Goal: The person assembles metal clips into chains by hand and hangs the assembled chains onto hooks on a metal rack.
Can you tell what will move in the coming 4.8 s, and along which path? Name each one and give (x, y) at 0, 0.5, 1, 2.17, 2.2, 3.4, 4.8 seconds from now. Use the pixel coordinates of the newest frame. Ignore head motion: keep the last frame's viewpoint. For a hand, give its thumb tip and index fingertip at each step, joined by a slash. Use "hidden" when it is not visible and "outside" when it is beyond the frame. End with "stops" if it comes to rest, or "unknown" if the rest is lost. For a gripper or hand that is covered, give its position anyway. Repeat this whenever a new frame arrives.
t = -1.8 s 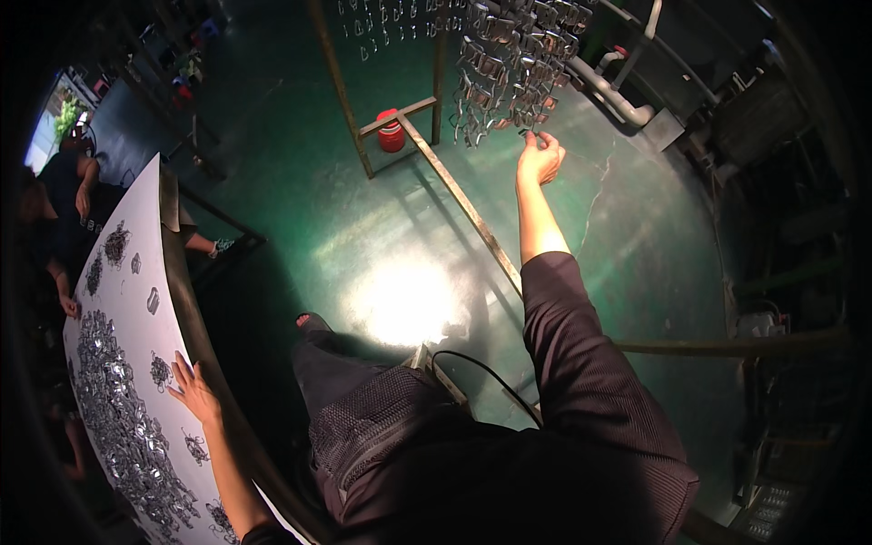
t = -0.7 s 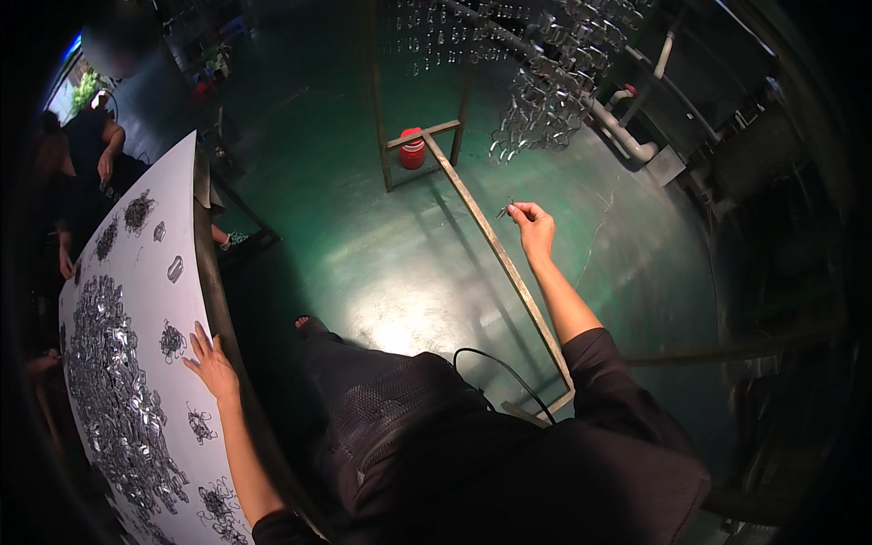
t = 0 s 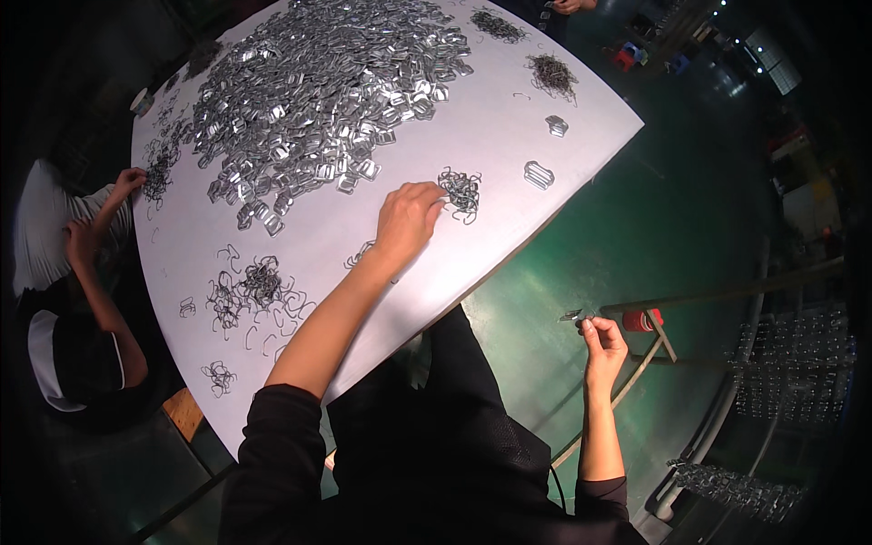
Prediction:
chain of metal clips and hooks: (572, 316) (551, 313) (520, 329) (470, 334) (469, 335) (318, 373) (342, 367)
flat silver metal clip: hidden hidden hidden (453, 303) (451, 305) (320, 371) (343, 366)
left hand: (437, 205)/(440, 194) (376, 168)/(369, 147) (354, 162)/(353, 150) (449, 302)/(457, 295) (446, 300)/(454, 290) (324, 378)/(317, 365) (340, 376)/(337, 358)
right hand: (585, 323)/(587, 321) (557, 322)/(560, 320) (523, 337)/(527, 334) (481, 335)/(484, 332) (480, 336)/(483, 332) (288, 271)/(284, 253) (319, 291)/(323, 284)

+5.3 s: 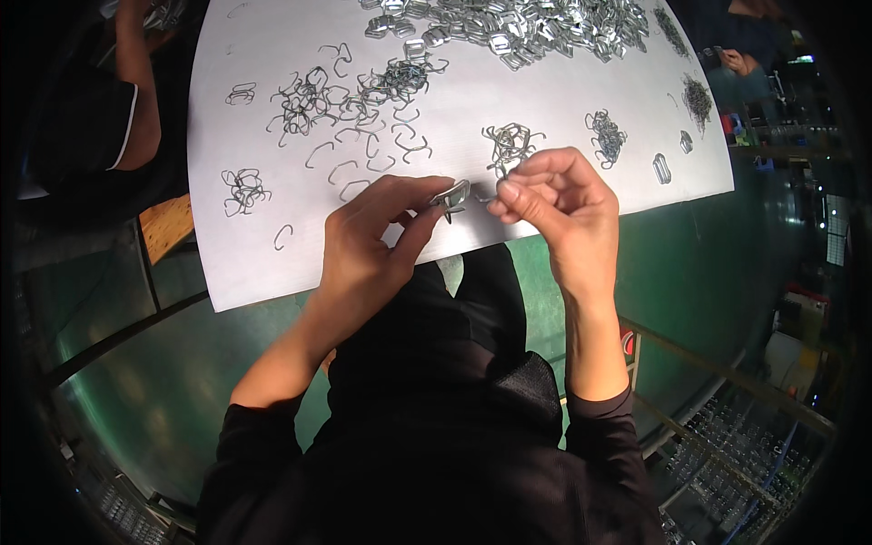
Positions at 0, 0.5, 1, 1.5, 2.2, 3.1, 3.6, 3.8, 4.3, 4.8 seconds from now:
chain of metal clips and hooks: (451, 198) (517, 181) (522, 181) (415, 170) (277, 83) (177, 172) (230, 142) (273, 126) (406, 120) (544, 196)
flat silver metal clip: (451, 193) (516, 182) (519, 184) (410, 174) hidden hidden hidden hidden hidden hidden
flat silver metal clip: hidden hidden hidden (376, 108) (273, 63) (173, 167) (229, 136) (272, 120) (423, 112) (567, 190)
C-shaped wire hook: (490, 191) (529, 172) (531, 174) (420, 158) hidden hidden hidden hidden hidden hidden
C-shaped wire hook: hidden hidden hidden hidden hidden hidden (333, 88) (320, 89) (445, 92) (592, 193)
left hand: (432, 210)/(447, 184) (465, 173)/(481, 148) (400, 46)/(395, 34) (357, 112)/(365, 92) (256, 92)/(251, 81) (165, 193)/(154, 188) (222, 163)/(212, 155) (264, 149)/(254, 137) (320, 96)/(333, 86) (428, 121)/(432, 79)
right hand: (507, 188)/(518, 169) (534, 196)/(563, 204) (536, 197)/(564, 203) (426, 176)/(453, 176) (331, 67)/(356, 42) (335, 95)/(333, 93) (336, 88)/(344, 88) (328, 95)/(339, 71) (454, 117)/(492, 99) (594, 211)/(627, 214)

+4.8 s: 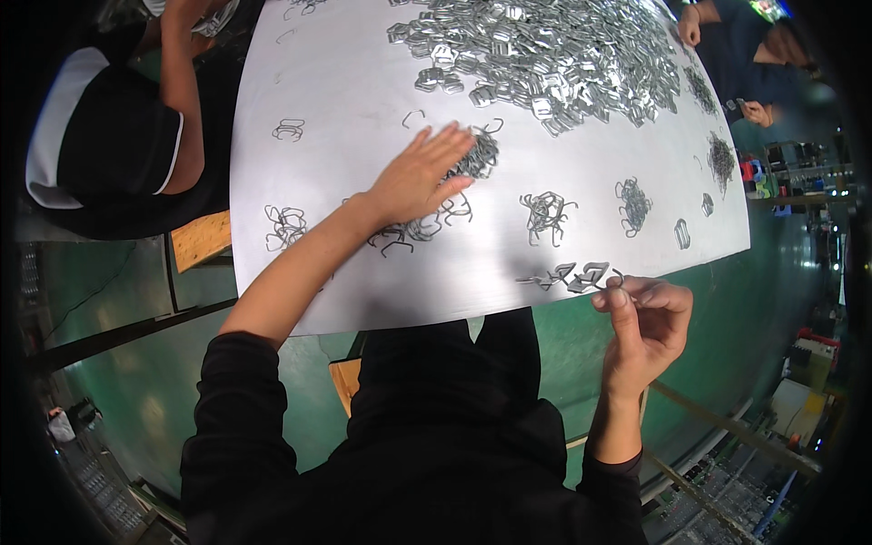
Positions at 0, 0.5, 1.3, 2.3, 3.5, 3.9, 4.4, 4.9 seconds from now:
chain of metal clips and hooks: (572, 278) (587, 344) (560, 349) (547, 340) (533, 331) (521, 329) (521, 329) (527, 317)
flat silver metal clip: (593, 274) (601, 345) hidden hidden hidden hidden hidden hidden
flat silver metal clip: hidden (480, 90) (562, 340) (547, 340) (533, 331) (521, 329) (521, 329) (527, 317)
C-shaped wire hook: (614, 278) (607, 351) hidden hidden hidden hidden hidden hidden
left hand: (467, 182)/(474, 139) (487, 101)/(472, 84) (553, 343)/(567, 330) (532, 349)/(554, 333) (520, 340)/(533, 330) (508, 334)/(526, 327) (511, 336)/(528, 326) (512, 327)/(530, 311)
right hand: (614, 294)/(643, 299) (608, 361)/(631, 364) (571, 356)/(586, 362) (580, 320)/(588, 316) (608, 426)/(606, 430) (601, 247)/(601, 238) (452, 201)/(464, 200) (553, 297)/(561, 289)

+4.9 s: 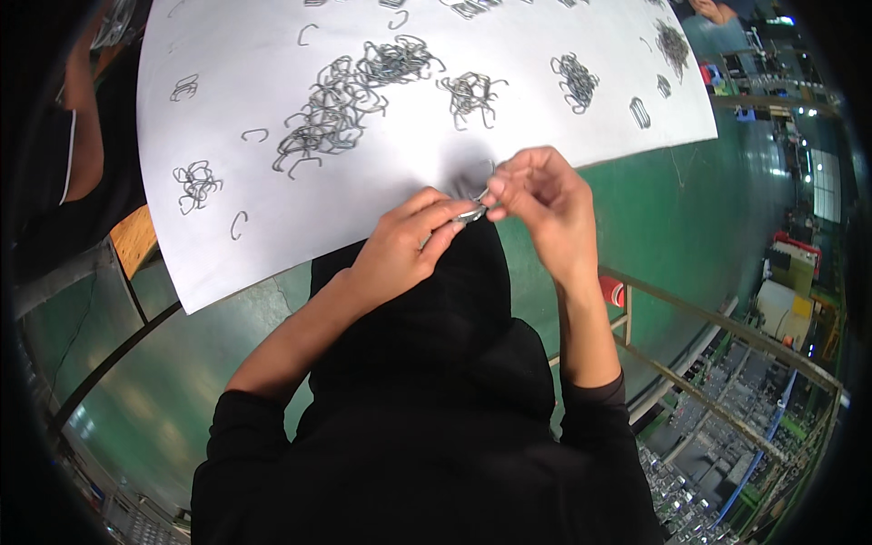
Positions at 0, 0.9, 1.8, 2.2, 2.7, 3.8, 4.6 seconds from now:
chain of metal clips and hooks: (470, 214) (500, 206) (506, 204) (474, 229) (475, 231) (476, 214) (478, 207)
flat silver metal clip: (470, 214) (511, 206) hidden hidden hidden hidden hidden
C-shaped wire hook: hidden hidden hidden hidden hidden (383, 64) (496, 209)
left hand: (455, 228)/(472, 205) (394, 0)/outside (491, 216)/(497, 201) (463, 238)/(471, 225) (469, 240)/(472, 229) (466, 222)/(473, 212) (460, 220)/(471, 197)
right hand: (494, 180)/(502, 172) (526, 225)/(546, 223) (516, 219)/(533, 217) (367, 98)/(347, 99) (350, 95)/(341, 101) (381, 63)/(380, 61) (511, 211)/(507, 211)

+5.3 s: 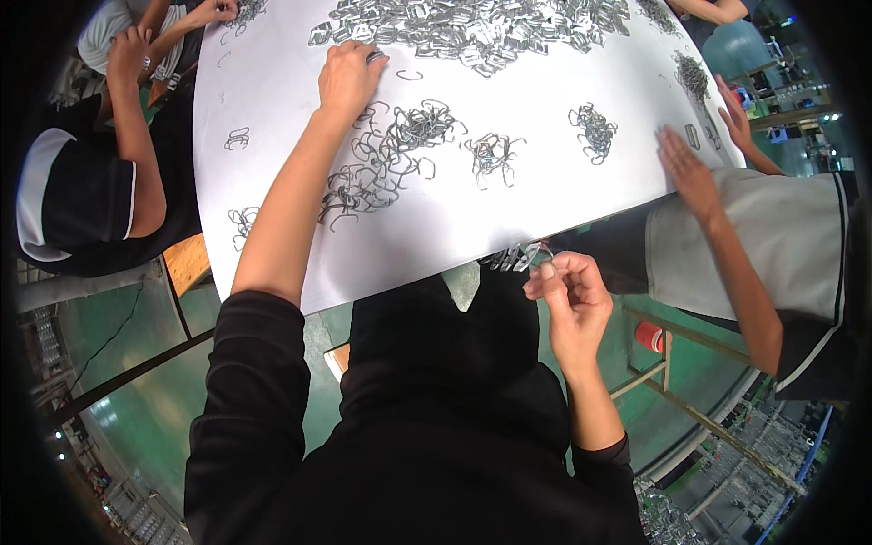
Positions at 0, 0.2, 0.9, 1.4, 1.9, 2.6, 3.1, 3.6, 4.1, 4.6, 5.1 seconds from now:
chain of metal clips and hooks: (515, 258) (515, 256) (490, 262) (497, 252) (488, 264) (478, 265) (483, 260) (499, 260) (513, 255) (493, 258) (496, 252)
flat silver metal clip: (373, 57) (391, 80) (491, 234) (493, 245) (488, 264) (478, 265) (483, 260) hidden hidden hidden hidden
flat silver metal clip: hidden hidden hidden hidden hidden hidden hidden hidden (353, 52) (485, 213) (501, 245)
C-shaped wire hook: (541, 255) (544, 256) (505, 264) hidden hidden hidden hidden hidden hidden hidden hidden
left hand: (380, 60)/(372, 49) (381, 58)/(363, 49) (490, 243)/(500, 222) (485, 261)/(500, 224) (482, 274)/(483, 262) (474, 274)/(476, 263) (473, 269)/(478, 255) (485, 274)/(492, 257) (356, 64)/(345, 53) (475, 207)/(479, 192) (485, 252)/(499, 235)
right hand: (545, 268)/(546, 266) (547, 268)/(549, 265) (505, 272)/(510, 266) (500, 273)/(506, 265) (509, 227)/(511, 224) (358, 152)/(357, 147) (432, 175)/(437, 158) (513, 258)/(532, 254) (539, 263)/(564, 266) (511, 265)/(529, 263) (497, 267)/(511, 263)

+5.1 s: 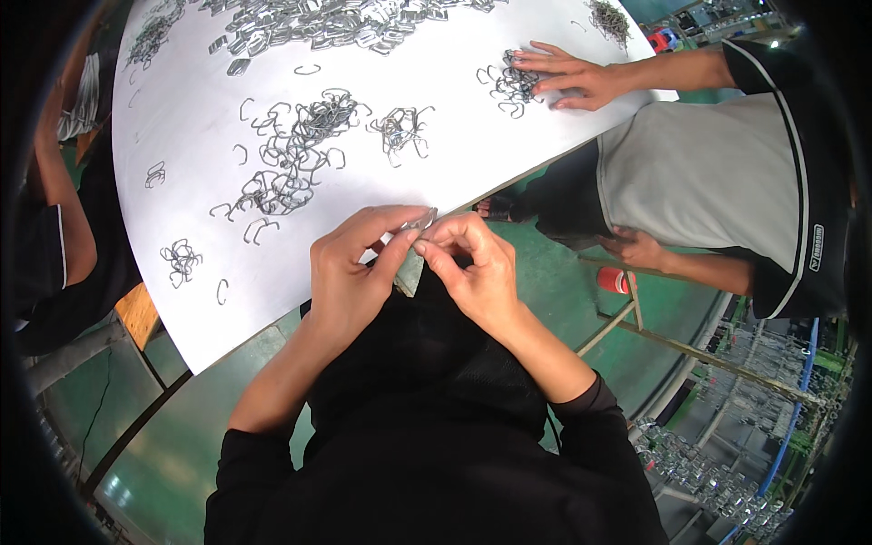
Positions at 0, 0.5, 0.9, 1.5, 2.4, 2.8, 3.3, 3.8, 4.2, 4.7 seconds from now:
chain of metal clips and hooks: (418, 229) (425, 245) hidden hidden (418, 239) (411, 235) (424, 242) (410, 246) stops
flat silver metal clip: (421, 221) (425, 245) hidden hidden (418, 239) (411, 235) (420, 244) hidden hidden hidden
left hand: (406, 232)/(416, 211) (408, 258)/(417, 249) (415, 261)/(425, 253) (419, 260)/(427, 253) (412, 246)/(417, 229) (401, 243)/(405, 228) (400, 258)/(398, 236) (170, 291)/(166, 287) (168, 270)/(165, 257) (157, 167)/(156, 161)
right hand: (424, 245)/(438, 237) (349, 176)/(337, 170) (291, 147)/(271, 163) (296, 154)/(282, 167) (305, 163)/(315, 166) (411, 196)/(419, 175) (440, 244)/(458, 226) (444, 244)/(466, 229) (445, 242)/(466, 229) (437, 247)/(457, 234)

